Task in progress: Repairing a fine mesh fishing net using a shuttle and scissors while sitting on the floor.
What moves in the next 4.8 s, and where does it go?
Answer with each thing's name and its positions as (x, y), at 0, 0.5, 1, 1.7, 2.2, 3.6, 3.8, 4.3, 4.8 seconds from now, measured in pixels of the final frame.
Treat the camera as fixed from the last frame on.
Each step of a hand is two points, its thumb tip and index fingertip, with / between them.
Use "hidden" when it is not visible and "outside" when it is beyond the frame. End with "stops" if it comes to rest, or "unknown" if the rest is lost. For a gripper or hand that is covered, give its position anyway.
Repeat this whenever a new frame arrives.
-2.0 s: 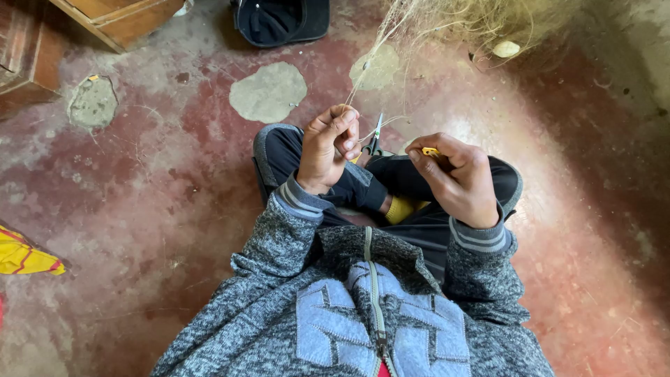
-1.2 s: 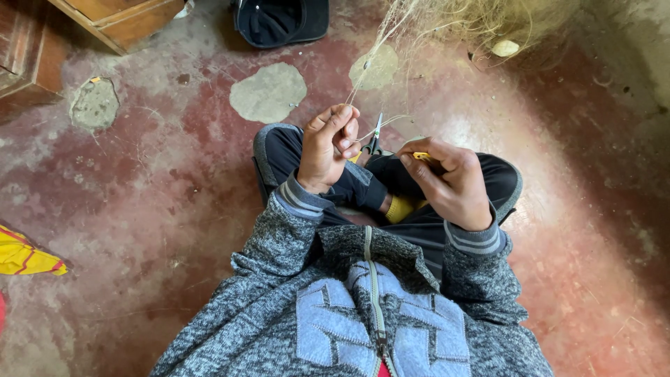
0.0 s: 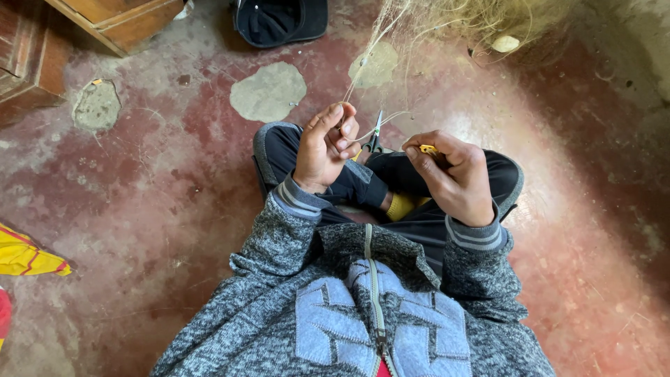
yellow netting shuttle: (429, 150) (432, 151) (433, 155) (447, 143) (404, 121) (400, 95) (399, 97) (398, 98) (407, 104)
fine mesh fishing net: (398, 19) (396, 20) (396, 22) (401, 19) (403, 19) outside outside (406, 1) (393, 1)
left hand: (340, 107)/(353, 108) (346, 114)/(354, 111) (350, 114)/(354, 111) (356, 117)/(359, 118) (348, 109)/(361, 114) (349, 112)/(357, 106) (350, 115)/(357, 110) (354, 115)/(354, 113) (348, 115)/(344, 110)
right hand: (408, 149)/(403, 150) (410, 150)/(405, 150) (410, 151)/(403, 151) (417, 139)/(411, 143) (385, 122)/(378, 106) (375, 98)/(373, 100) (374, 98)/(372, 101) (374, 100)/(373, 105) (384, 104)/(383, 107)

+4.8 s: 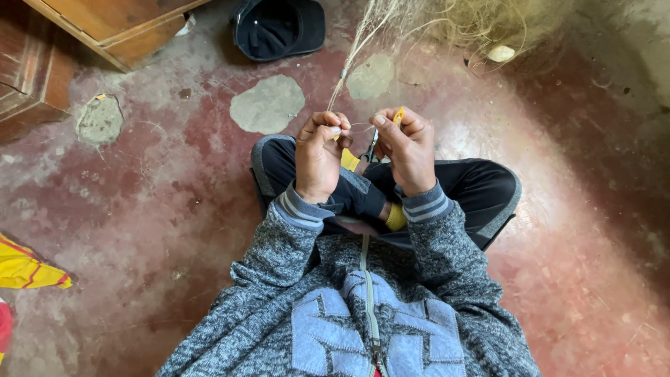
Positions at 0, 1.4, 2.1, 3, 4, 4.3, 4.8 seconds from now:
yellow netting shuttle: (398, 117) (405, 120) (410, 121) (432, 125) (429, 125) (430, 125) (430, 112)
fine mesh fishing net: (381, 19) (374, 34) (366, 37) (364, 38) stops
right hand: (375, 118)/(374, 121) (384, 117)/(381, 121) (382, 123)/(385, 114) (408, 118)/(408, 117) (404, 117)/(404, 116) (405, 117)/(405, 115) (406, 103)/(402, 102)

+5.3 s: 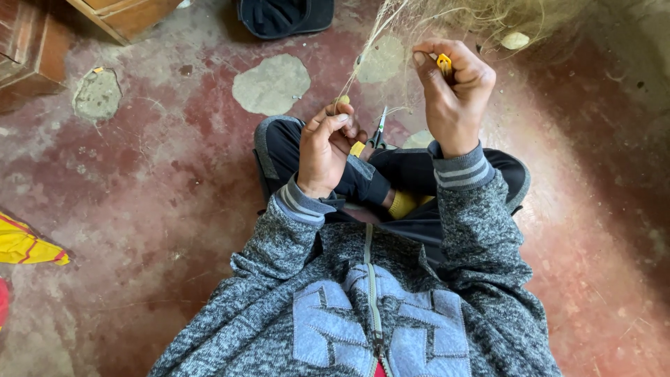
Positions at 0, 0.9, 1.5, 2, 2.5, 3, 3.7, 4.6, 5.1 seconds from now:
yellow netting shuttle: (444, 64) (447, 83) (446, 88) (442, 99) (437, 89) (392, 79) (373, 68) (371, 73) (378, 75)
fine mesh fishing net: (387, 15) (381, 16) (379, 19) (375, 20) (381, 16) outside outside outside outside
left hand: (345, 117)/(351, 114) (343, 114)/(340, 109) (345, 114)/(339, 110) (338, 112)/(337, 105) (338, 105)/(343, 102) (335, 95)/(343, 94) (339, 85)/(346, 87) (345, 90)/(351, 92) (351, 92)/(356, 95)
right hand: (417, 52)/(415, 49) (422, 73)/(418, 74) (422, 78)/(419, 79) (419, 91)/(417, 88) (440, 94)/(433, 92) (396, 78)/(392, 78) (375, 66)/(370, 65) (379, 72)/(378, 67) (371, 101)/(361, 92)

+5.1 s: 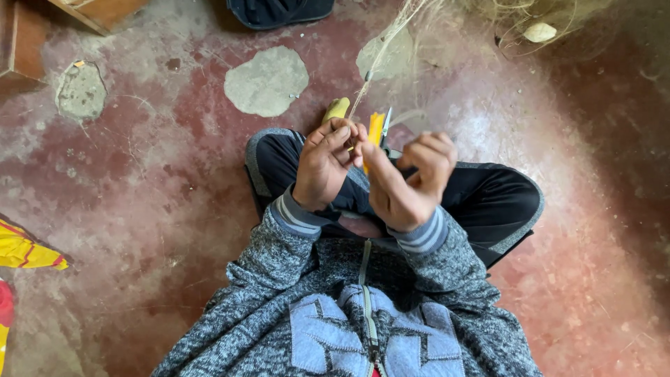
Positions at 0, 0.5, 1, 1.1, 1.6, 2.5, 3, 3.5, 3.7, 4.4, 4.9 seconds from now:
yellow netting shuttle: (374, 136) (335, 213) (419, 137) (406, 141) (400, 135) (392, 141) (377, 148) (376, 155) (389, 149) (421, 167) (397, 159)
fine mesh fishing net: (408, 17) (419, 7) (423, 4) (422, 5) (425, 10) (416, 20) (418, 27) (422, 29) (422, 32) (419, 36) (420, 39)
left hand: (346, 130)/(352, 132) (359, 140)/(357, 134) (360, 143)/(354, 137) (359, 143)/(354, 137) (363, 143)/(357, 138) (360, 149)/(356, 141) (357, 152)/(355, 144) (359, 157)/(360, 149) stops
right hand: (365, 167)/(353, 155) (343, 210)/(325, 205) (421, 141)/(414, 134) (412, 145)/(407, 138) (409, 137)/(401, 129) (402, 143)/(395, 138) (388, 146)/(382, 141) (383, 152)/(378, 152) (395, 146)/(390, 144) (382, 163)/(382, 142) (409, 160)/(393, 157)

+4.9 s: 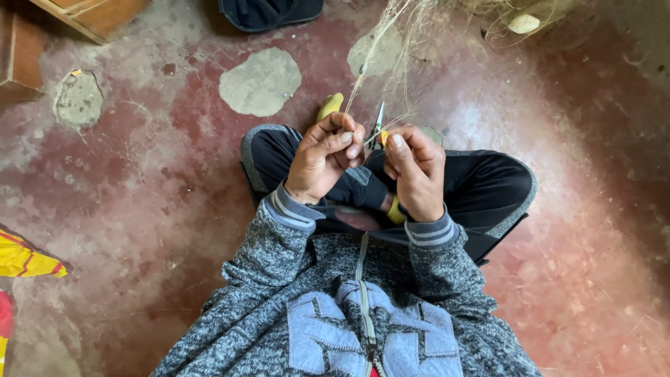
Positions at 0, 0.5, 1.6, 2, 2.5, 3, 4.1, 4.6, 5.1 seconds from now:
yellow netting shuttle: (384, 137) (376, 123) (468, 129) (423, 129) (440, 135) (434, 94) (386, 118) (381, 120) (381, 117)
fine mesh fishing net: (400, 17) (409, 16) (404, 12) (399, 14) (397, 13) (401, 8) (397, 10) (385, 9) (391, 7)
left hand: (349, 135)/(351, 125) (354, 136)/(357, 126) (352, 140)/(353, 132) (348, 138)/(351, 130) (344, 139)/(346, 131) (343, 141)/(346, 133) (341, 140)/(345, 133) (326, 128)/(334, 131) (331, 130)/(337, 134)
right hand: (396, 137)/(381, 136) (387, 122)/(378, 125) (480, 128)/(473, 122) (404, 140)/(407, 128) (422, 138)/(418, 138) (422, 92)/(415, 93) (359, 132)/(359, 126) (361, 133)/(360, 134) (350, 131)/(350, 126)

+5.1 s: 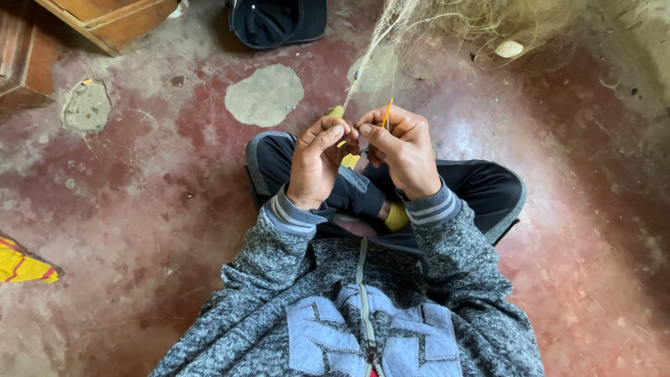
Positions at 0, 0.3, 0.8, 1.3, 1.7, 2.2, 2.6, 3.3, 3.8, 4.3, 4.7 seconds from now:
yellow netting shuttle: (387, 115) (404, 101) (426, 62) (418, 58) (419, 68) (392, 98) (385, 91) (387, 107) (373, 111) (404, 128) (381, 152)
left hand: (340, 129)/(346, 132) (340, 130)/(348, 134) (340, 130)/(344, 133) (336, 131)/(339, 134) (337, 130)/(341, 133) (334, 126)/(340, 129) (333, 127)/(339, 130) (333, 126)/(341, 130) (334, 131)/(340, 133) (338, 124)/(346, 121) (339, 119)/(347, 107)
right hand: (359, 128)/(359, 124) (377, 108)/(377, 108) (431, 53)/(419, 49) (427, 39)/(413, 36) (431, 73)/(418, 81) (404, 101)/(399, 101) (402, 90)/(395, 90) (396, 105)/(393, 107) (382, 109)/(382, 108) (377, 135)/(383, 117) (364, 152)/(361, 146)

